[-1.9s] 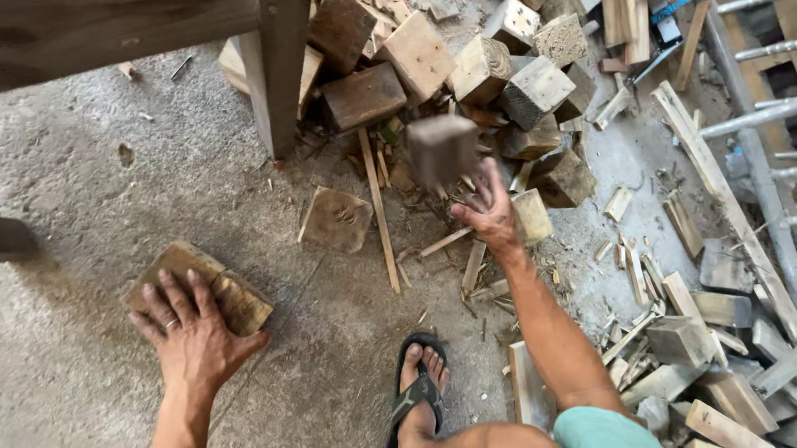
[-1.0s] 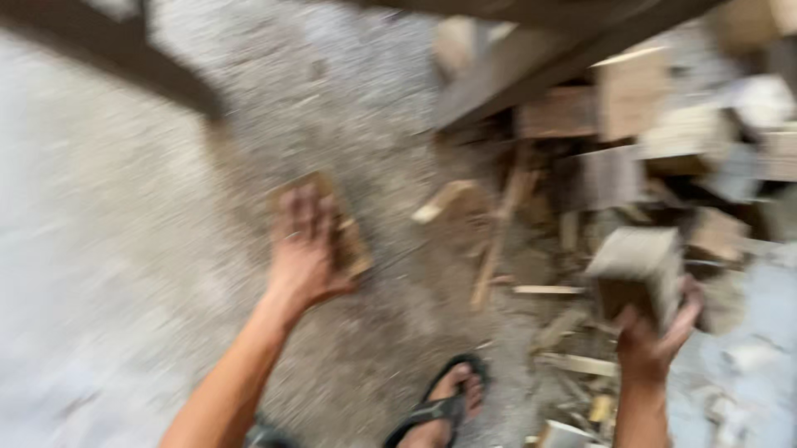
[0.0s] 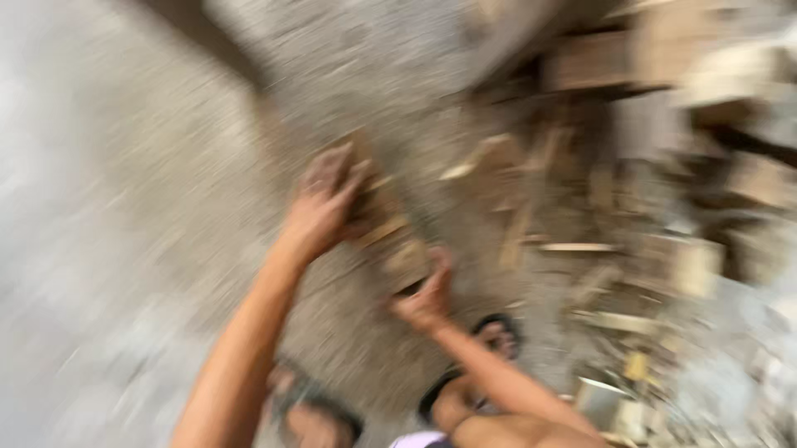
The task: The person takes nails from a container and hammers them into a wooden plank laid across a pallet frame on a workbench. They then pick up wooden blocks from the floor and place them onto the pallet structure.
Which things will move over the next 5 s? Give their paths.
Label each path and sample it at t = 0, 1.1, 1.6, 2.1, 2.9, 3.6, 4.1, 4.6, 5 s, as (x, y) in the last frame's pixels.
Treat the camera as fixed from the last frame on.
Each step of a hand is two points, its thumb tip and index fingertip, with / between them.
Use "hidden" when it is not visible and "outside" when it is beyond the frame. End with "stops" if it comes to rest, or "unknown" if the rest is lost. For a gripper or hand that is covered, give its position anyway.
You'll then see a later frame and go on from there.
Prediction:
tan-brown wooden block: (342, 162) (335, 171) (350, 161) (346, 180) (339, 186) (332, 187) (332, 187) (339, 180) (367, 212)
yellowish wooden block with black stains: (377, 214) (371, 220) (376, 209) (379, 220) (372, 226) (369, 225) (369, 225) (377, 227) (406, 249)
gray-brown wooden block with nail holes: (406, 264) (543, 244) (543, 244) (543, 244) (533, 251) (449, 294) (412, 262) (412, 263) (445, 279)
light yellow rough-grained wooden block: (729, 82) (742, 90) (438, 287) (414, 265) (406, 269) (405, 257) (315, 256) (294, 265) (294, 265)
left hand: (363, 230)/(363, 162) (355, 244)/(350, 173) (361, 238)/(354, 144) (369, 248)/(347, 159) (368, 250)/(332, 167) (391, 300)/(442, 257) (298, 287)/(337, 257) (371, 219)/(315, 139) (396, 245)/(342, 183)
right hand: (376, 294)/(433, 242) (765, 74)/outside (459, 306)/(462, 281) (436, 272)/(439, 248) (512, 281)/(560, 231) (446, 334)/(476, 268) (404, 302)/(439, 237) (395, 306)/(443, 237) (447, 317)/(471, 254)

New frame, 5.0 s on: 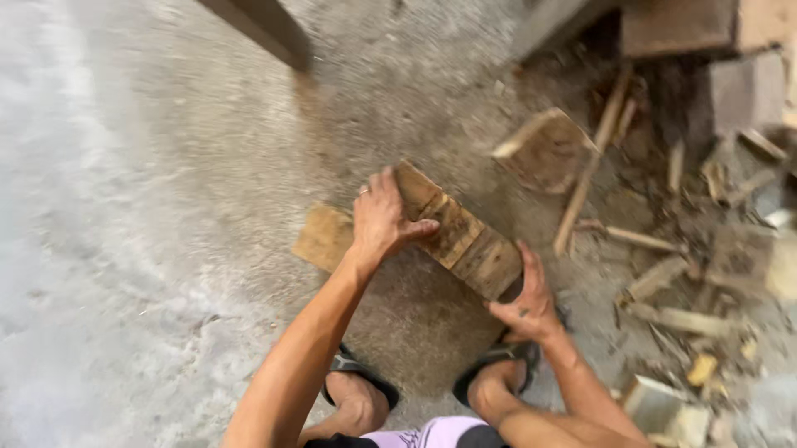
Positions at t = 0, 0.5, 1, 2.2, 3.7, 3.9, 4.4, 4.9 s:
tan-brown wooden block: (411, 190) (423, 207) hidden (452, 238) (447, 243) stops
yellowish wooden block with black stains: (450, 230) (467, 239) hidden (503, 258) (498, 263) stops
gray-brown wooden block with nail holes: (489, 264) (514, 261) (484, 233) (411, 223) (405, 222) stops
left hand: (440, 226)/(386, 161) (456, 236)/(390, 181) (432, 266)/(483, 174) (414, 271)/(443, 189) (413, 273)/(445, 195) stops
right hand: (490, 302)/(520, 238) (514, 299)/(542, 232) (463, 278)/(516, 191) (495, 289)/(539, 233) (480, 286)/(542, 239) (484, 288)/(545, 239) (486, 297)/(544, 236) (485, 286)/(541, 236)

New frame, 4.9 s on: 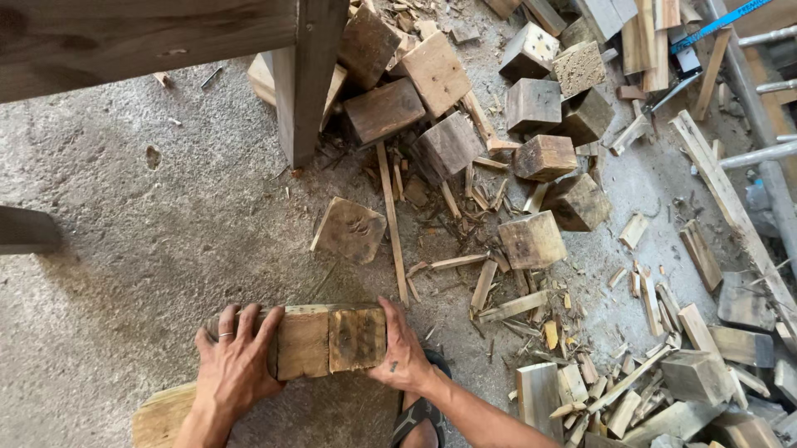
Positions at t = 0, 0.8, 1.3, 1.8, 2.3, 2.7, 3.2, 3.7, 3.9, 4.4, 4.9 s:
yellowish wooden block with black stains: (357, 339) (356, 332) (355, 332) (394, 332) hidden hidden hidden hidden hidden hidden hidden
gray-brown wooden block with nail holes: (249, 342) (249, 326) (249, 327) (227, 341) hidden hidden hidden hidden hidden hidden hidden
left hand: (281, 392)/(277, 306) (278, 377)/(281, 293) (279, 376)/(279, 297) (266, 387)/(275, 280) unknown
right hand: (359, 366)/(381, 297) (360, 362)/(384, 294) (351, 361)/(379, 286) (389, 373)/(425, 271) unknown

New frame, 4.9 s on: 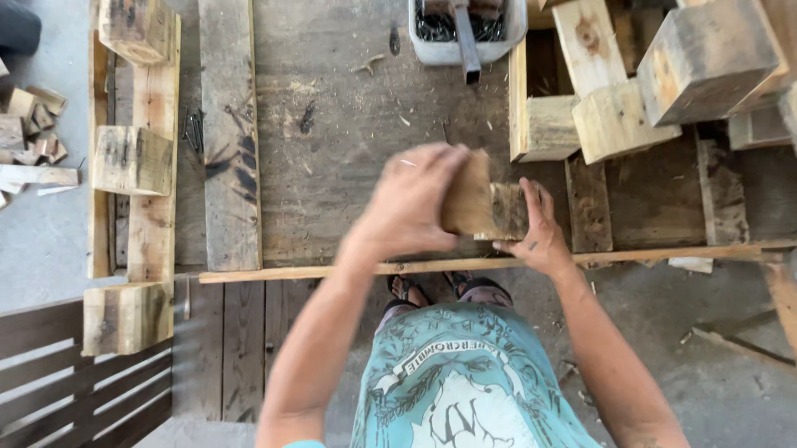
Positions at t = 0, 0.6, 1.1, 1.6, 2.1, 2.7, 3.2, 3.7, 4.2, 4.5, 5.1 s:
tan-brown wooden block: (463, 193) (404, 213) (401, 211) (401, 211) (367, 210) (389, 213) (349, 197) (395, 208) (398, 214) (399, 213) (372, 224)
gray-brown wooden block with nail holes: (429, 214) (448, 210) stops
left hand: (441, 243)/(452, 151) (402, 248)/(403, 184) (398, 244)/(402, 174) (404, 246)/(401, 170) (363, 254)/(354, 173) (388, 254)/(378, 180) (366, 227)/(320, 165) (398, 243)/(387, 171) (403, 253)/(388, 178) (415, 251)/(388, 179) (391, 261)/(346, 192)
right hand: (497, 248)/(527, 178) (493, 252)/(514, 182) (491, 245)/(510, 173) (490, 243)/(512, 171) (490, 241)/(511, 170) (488, 242)/(512, 171) (485, 241)/(512, 171) (487, 241)/(511, 170) (487, 246)/(507, 173) (487, 246)/(508, 172) (495, 274)/(520, 224)

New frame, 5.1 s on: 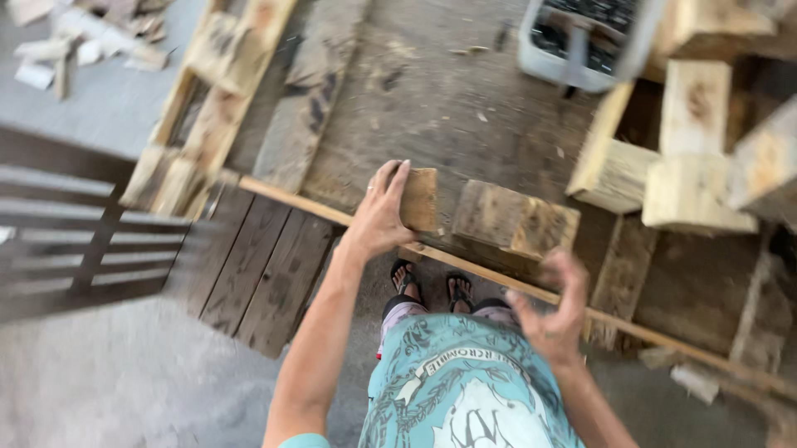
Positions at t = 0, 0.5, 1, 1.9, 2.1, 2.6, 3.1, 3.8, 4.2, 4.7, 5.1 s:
tan-brown wooden block: (415, 199) (381, 350) (381, 358) (368, 274) stops
yellowish wooden block with black stains: (545, 231) (545, 231) (515, 238) (439, 281) (439, 284) (433, 273) (433, 273) (433, 273) (440, 270) stops
gray-brown wooden block with nail holes: (488, 213) (488, 213) (472, 237) hidden hidden hidden hidden (417, 289) stops
dark mottled wooden block with a yellow side: hidden hidden hidden (461, 150) (461, 150) (461, 150) (487, 151) (404, 306) (408, 304) (408, 305) (394, 286)
left hand: (417, 242)/(404, 159) (407, 372)/(352, 340) (400, 372)/(361, 349) (382, 277)/(352, 262) (390, 271)/(361, 259) (418, 237)/(399, 228) (418, 236)/(396, 225) (411, 320)/(390, 297) (416, 321)/(390, 300) (411, 319)/(392, 299) (394, 300)/(382, 275)
right hand: (511, 293)/(557, 255) (496, 303)/(505, 253) (503, 282)/(507, 216) (455, 290)/(426, 280) (457, 290)/(429, 283) (464, 185)/(465, 159) (490, 151)/(489, 142) (443, 265)/(437, 246) (449, 276)/(443, 256) stops

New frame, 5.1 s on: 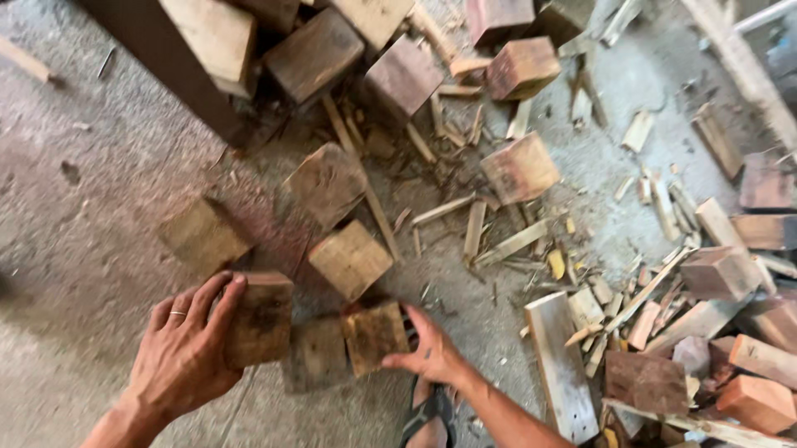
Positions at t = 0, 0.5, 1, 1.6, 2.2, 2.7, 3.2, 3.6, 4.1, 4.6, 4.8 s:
yellowish wooden block with black stains: (376, 336) (382, 332) (378, 331) (374, 337) (376, 329) (376, 329) (376, 329) (376, 329) (376, 329) (388, 322) (387, 324)
gray-brown wooden block with nail holes: (316, 353) (316, 353) (317, 349) (316, 344) (316, 344) (316, 344) (316, 344) (316, 344) (316, 344) (325, 339) (326, 338)
dark mottled wooden block with a yellow side: (258, 319) (229, 364) (259, 361) (266, 296) (275, 236) (271, 230) (262, 223) (274, 230) stops
dark gray weathered wooden block: (500, 2) (500, 2) (500, 2) (500, 2) (500, 2) (494, 3) (508, 77) (289, 343) (224, 360) (261, 357) (263, 358)
left hand: (236, 356)/(240, 277) (215, 393)/(241, 314) (262, 405)/(254, 325) (270, 340)/(282, 254) (328, 289)/(295, 206) (334, 277)/(303, 216) (332, 261)/(309, 195) (301, 383)/(262, 313) (231, 359)/(194, 322) (264, 349)/(236, 322) (264, 351)/(234, 322)
right hand: (385, 362)/(396, 303) (390, 358)/(398, 301) (386, 358)/(394, 299) (384, 365)/(400, 299) (430, 331)/(423, 285) (467, 14)/outside (562, 96)/(536, 74) (333, 412)/(340, 329) (385, 362)/(394, 315) (382, 354)/(410, 300) (382, 363)/(415, 299)

